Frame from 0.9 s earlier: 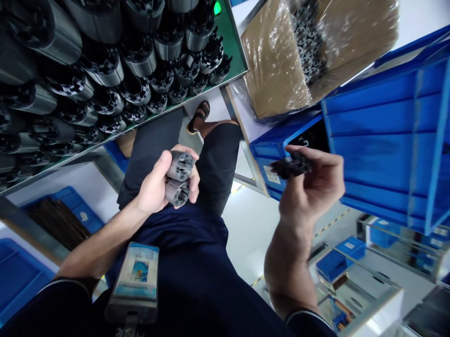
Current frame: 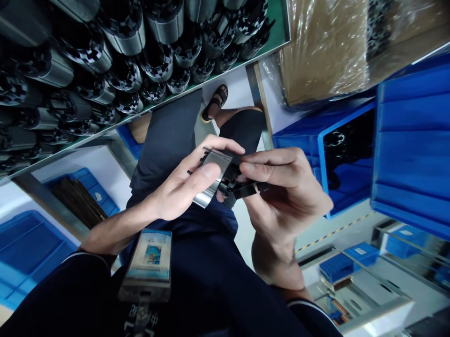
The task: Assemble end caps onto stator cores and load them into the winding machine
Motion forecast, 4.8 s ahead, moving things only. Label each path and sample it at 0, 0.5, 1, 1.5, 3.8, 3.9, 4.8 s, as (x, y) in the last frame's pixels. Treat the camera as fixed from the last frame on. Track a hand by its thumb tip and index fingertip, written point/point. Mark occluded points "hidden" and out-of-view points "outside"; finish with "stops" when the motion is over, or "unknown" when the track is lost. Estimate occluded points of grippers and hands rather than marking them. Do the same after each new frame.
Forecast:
silver stator core: (216, 164) (194, 152) (184, 141) (193, 145) outside outside hidden
silver stator core: (204, 196) (194, 185) (198, 174) (202, 186) hidden hidden hidden
black plastic end cap: (233, 172) (207, 152) (200, 140) (210, 140) hidden hidden hidden
black plastic end cap: (249, 189) (263, 180) (225, 182) (213, 182) hidden hidden hidden
left hand: (220, 165)/(244, 153) (214, 151)/(214, 148) (201, 130)/(204, 130) (210, 152)/(215, 136) outside outside unknown
right hand: (237, 179)/(240, 171) (250, 169)/(243, 153) (212, 204)/(229, 185) (209, 198)/(221, 172) unknown

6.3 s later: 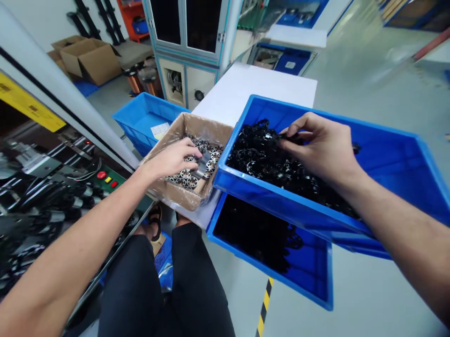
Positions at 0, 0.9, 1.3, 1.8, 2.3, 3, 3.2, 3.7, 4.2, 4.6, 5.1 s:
silver stator core: (204, 161) outside outside outside outside outside outside outside outside outside outside
silver stator core: (200, 170) outside outside outside outside outside outside outside outside outside outside
black plastic end cap: (292, 139) outside outside outside outside outside outside outside hidden hidden hidden
left hand: (197, 169)/(199, 164) outside outside outside outside outside outside outside/(67, 331) outside/(102, 318) (139, 332)/(153, 328) (127, 332)/(143, 329)
right hand: (277, 142)/(286, 139) outside outside outside unknown

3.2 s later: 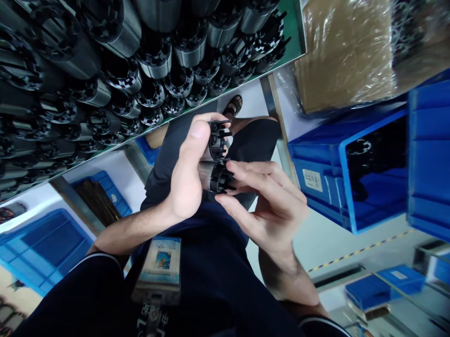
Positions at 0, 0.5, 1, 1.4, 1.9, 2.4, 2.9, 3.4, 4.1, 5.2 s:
silver stator core: (205, 142) (209, 139) (225, 167) (227, 176) (221, 172) (216, 171) (261, 175) (234, 173) hidden (221, 155)
silver stator core: (206, 176) (224, 169) (232, 196) (226, 198) (220, 193) (213, 191) (256, 203) (231, 202) hidden (226, 186)
black plastic end cap: (221, 177) (236, 163) hidden hidden hidden hidden hidden hidden hidden hidden
black plastic end cap: hidden hidden hidden hidden hidden (371, 161) (292, 188) (254, 178) (257, 181) (235, 158)
black plastic end cap: hidden hidden hidden hidden hidden hidden (334, 231) (267, 203) (270, 205) (260, 203)
left hand: (201, 117)/(227, 128) (201, 120)/(211, 119) (240, 131)/(254, 131) (233, 167)/(237, 172) (229, 162)/(226, 168) (227, 160)/(220, 166) (262, 156)/(272, 169) (233, 163)/(258, 166) unknown
right hand: (215, 196)/(232, 165) (208, 191)/(235, 159) (209, 205)/(221, 178) (345, 143)/(357, 131) (337, 147)/(336, 132) (363, 162)/(369, 148) (295, 210)/(312, 202) (248, 205)/(272, 173) (247, 200)/(263, 182) (251, 201)/(261, 191)

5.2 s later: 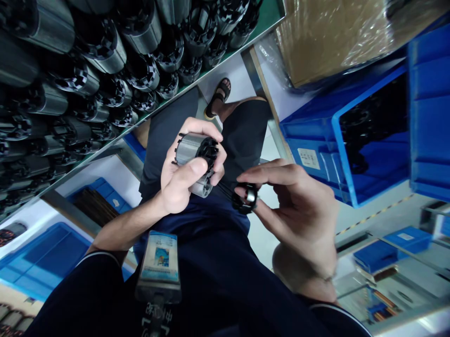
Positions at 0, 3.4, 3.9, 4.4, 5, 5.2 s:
silver stator core: (193, 153) outside hidden hidden hidden hidden
left hand: (215, 165)/(217, 141) outside outside unknown

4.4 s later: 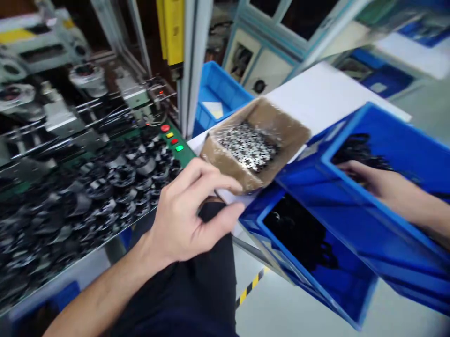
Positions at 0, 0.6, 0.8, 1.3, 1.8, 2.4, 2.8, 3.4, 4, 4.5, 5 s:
silver stator core: hidden hidden hidden (266, 148) (211, 219) (147, 281) (147, 286) (154, 280) (157, 265) (143, 274) (140, 279)
silver stator core: hidden hidden hidden hidden (198, 260) (138, 321) (138, 328) (147, 318) (155, 305) (137, 313) (133, 314)
black plastic end cap: hidden hidden (413, 149) (449, 143) outside (151, 287) (155, 294) (165, 279) (153, 270) (150, 274) (149, 280)
black plastic end cap: hidden hidden hidden hidden hidden (170, 313) (172, 324) (183, 320) (170, 297) (166, 306) (169, 299)
left hand: (236, 203)/(234, 192) (234, 171)/(239, 167) (232, 170)/(237, 167) (262, 149)/(266, 144) (196, 209)/(210, 224) (134, 262)/(172, 259) (137, 278)/(176, 261) (144, 253)/(183, 265) (144, 243)/(178, 280) (137, 255)/(163, 259) (126, 261)/(164, 263)

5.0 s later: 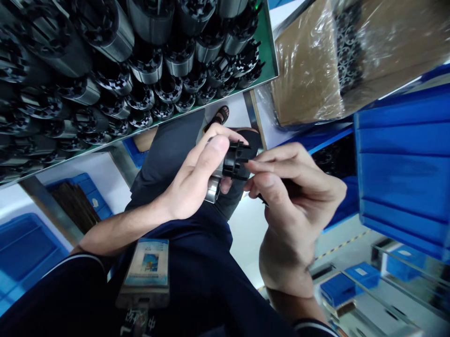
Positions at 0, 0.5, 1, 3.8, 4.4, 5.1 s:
silver stator core: (219, 159) (217, 164) (216, 157) (213, 171) (204, 163) (205, 162)
silver stator core: (212, 189) (207, 192) (213, 187) (216, 199) (214, 193) (207, 190)
black plastic end cap: (236, 161) (229, 171) (228, 160) (226, 170) (219, 163) (221, 163)
black plastic end cap: (261, 182) (259, 178) (260, 187) (264, 200) (238, 199) (220, 192)
left hand: (220, 127)/(243, 152) (226, 146)/(234, 161) (221, 132)/(235, 152) (226, 149)/(231, 159) (229, 152)/(223, 152) (205, 122)/(223, 152)
right hand: (246, 176)/(243, 167) (222, 182)/(224, 175) (219, 181)/(232, 151) (248, 209)/(250, 177) (218, 212)/(234, 186) (211, 208)/(228, 185)

